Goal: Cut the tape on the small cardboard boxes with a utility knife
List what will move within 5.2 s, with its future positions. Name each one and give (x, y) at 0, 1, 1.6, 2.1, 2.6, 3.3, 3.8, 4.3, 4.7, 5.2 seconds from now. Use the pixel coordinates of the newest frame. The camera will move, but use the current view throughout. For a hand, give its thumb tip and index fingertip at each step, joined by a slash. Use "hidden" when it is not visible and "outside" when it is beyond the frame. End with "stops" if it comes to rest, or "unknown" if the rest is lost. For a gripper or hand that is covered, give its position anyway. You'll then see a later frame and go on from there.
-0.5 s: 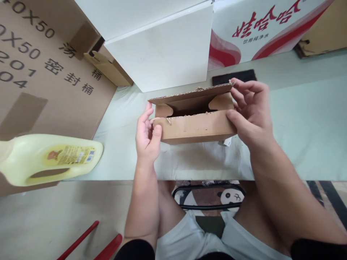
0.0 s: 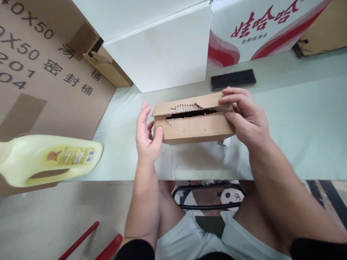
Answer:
small brown cardboard box with taped flaps: (194, 118) (195, 117) (195, 118) (195, 117) (196, 117) (183, 103) (195, 92) (192, 117) (191, 123) (192, 123)
left hand: (163, 129)/(149, 108) (160, 126)/(168, 117) (173, 137)/(167, 114) (180, 144)/(170, 118) (179, 140)/(171, 120) (147, 128)/(148, 114) (164, 119)/(174, 122) (173, 126)/(171, 129) (183, 137)/(185, 123) (186, 139)/(192, 126)
right hand: (224, 115)/(217, 105) (225, 113)/(216, 111) (224, 111)/(218, 111) (226, 110)/(217, 111) (226, 111)/(217, 110) (228, 109)/(216, 95) (223, 131)/(207, 100) (206, 129)/(200, 122) (204, 133)/(194, 119) (201, 128)/(191, 120)

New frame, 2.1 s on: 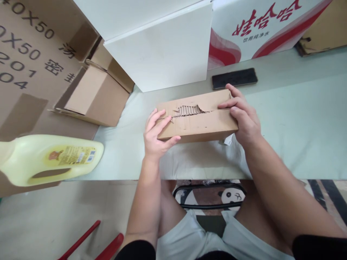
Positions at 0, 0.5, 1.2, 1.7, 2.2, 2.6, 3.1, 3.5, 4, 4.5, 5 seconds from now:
small brown cardboard box with taped flaps: (196, 116) (197, 116) (185, 102) (196, 91) (194, 116) (193, 122) (193, 123) (200, 126) stops
left hand: (181, 143)/(171, 117) (180, 139)/(172, 119) (148, 128)/(149, 114) (165, 118)/(175, 121) (174, 126)/(171, 128) (184, 136)/(186, 123) (188, 139)/(194, 126) (190, 143)/(198, 128) (192, 143)/(199, 131) (191, 143)/(200, 129) (199, 146)/(205, 126)
right hand: (228, 109)/(218, 110) (228, 110)/(218, 110) (229, 108)/(217, 94) (225, 130)/(208, 99) (208, 128)/(202, 121) (205, 132)/(196, 118) (203, 127)/(192, 119) (204, 129)/(196, 130) (207, 125)/(199, 118) (210, 126)/(200, 117) (211, 127)/(200, 120)

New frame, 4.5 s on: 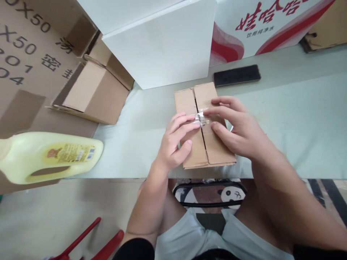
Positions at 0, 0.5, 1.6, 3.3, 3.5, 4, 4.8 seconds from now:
white utility knife: (231, 138) (231, 138) (231, 138) (264, 138) (260, 135) (247, 135) (241, 133)
left hand: (192, 141)/(202, 127) (200, 144)/(207, 124) (219, 155)/(207, 125) (236, 164)/(209, 122) (234, 173)/(208, 122) (231, 171)/(205, 123) (231, 172)/(206, 124)
right hand: (212, 124)/(202, 115) (213, 125)/(201, 118) (230, 114)/(231, 103) (213, 112)/(212, 122) (209, 111)/(212, 124) (208, 126)/(211, 124) (205, 125)/(206, 124)

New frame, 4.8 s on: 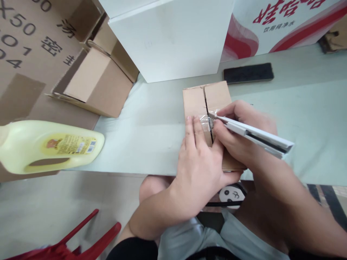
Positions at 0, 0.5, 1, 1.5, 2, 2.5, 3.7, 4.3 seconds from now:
white utility knife: (251, 134) (253, 133) (254, 134) (257, 134) (260, 134) (261, 134) (267, 132) (268, 131)
right hand: (216, 123)/(217, 122) (218, 123)/(220, 122) (218, 122)/(221, 122) (220, 123)/(222, 123) (221, 123)/(223, 124) (221, 124)/(222, 124) (222, 127)/(222, 127) (223, 128)/(222, 130)

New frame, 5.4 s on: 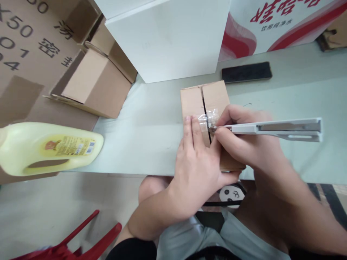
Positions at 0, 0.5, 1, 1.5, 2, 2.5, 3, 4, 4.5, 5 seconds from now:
small brown cardboard box with taped flaps: (209, 125) (209, 125) (209, 125) (205, 124) (199, 124) (195, 125) (192, 125) (195, 126) stops
white utility knife: hidden hidden (259, 119) (255, 113) (232, 118) (233, 117) (243, 109) stops
left hand: (236, 169)/(216, 122) (236, 169)/(217, 123) (236, 170)/(220, 120) (198, 142)/(183, 107) (189, 139)/(182, 115) (173, 137)/(175, 119) (163, 133)/(164, 116) (165, 134)/(164, 105) (165, 133)/(169, 106) (168, 132)/(176, 112)

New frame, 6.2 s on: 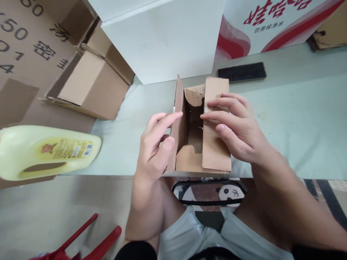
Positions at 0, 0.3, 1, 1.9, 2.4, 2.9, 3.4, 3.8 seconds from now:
small brown cardboard box with taped flaps: (200, 127) (200, 127) (201, 127) (203, 127) (204, 127) stops
left hand: (174, 135)/(183, 115) (174, 135)/(183, 114) (175, 135)/(185, 114) (178, 137)/(189, 115) (180, 138)/(190, 116) stops
right hand: (214, 126)/(201, 121) (213, 126)/(203, 125) (215, 122)/(202, 117) (216, 123)/(210, 114) (216, 116)/(212, 120) (213, 120)/(216, 127) (214, 124)/(207, 126) (216, 133)/(209, 127)

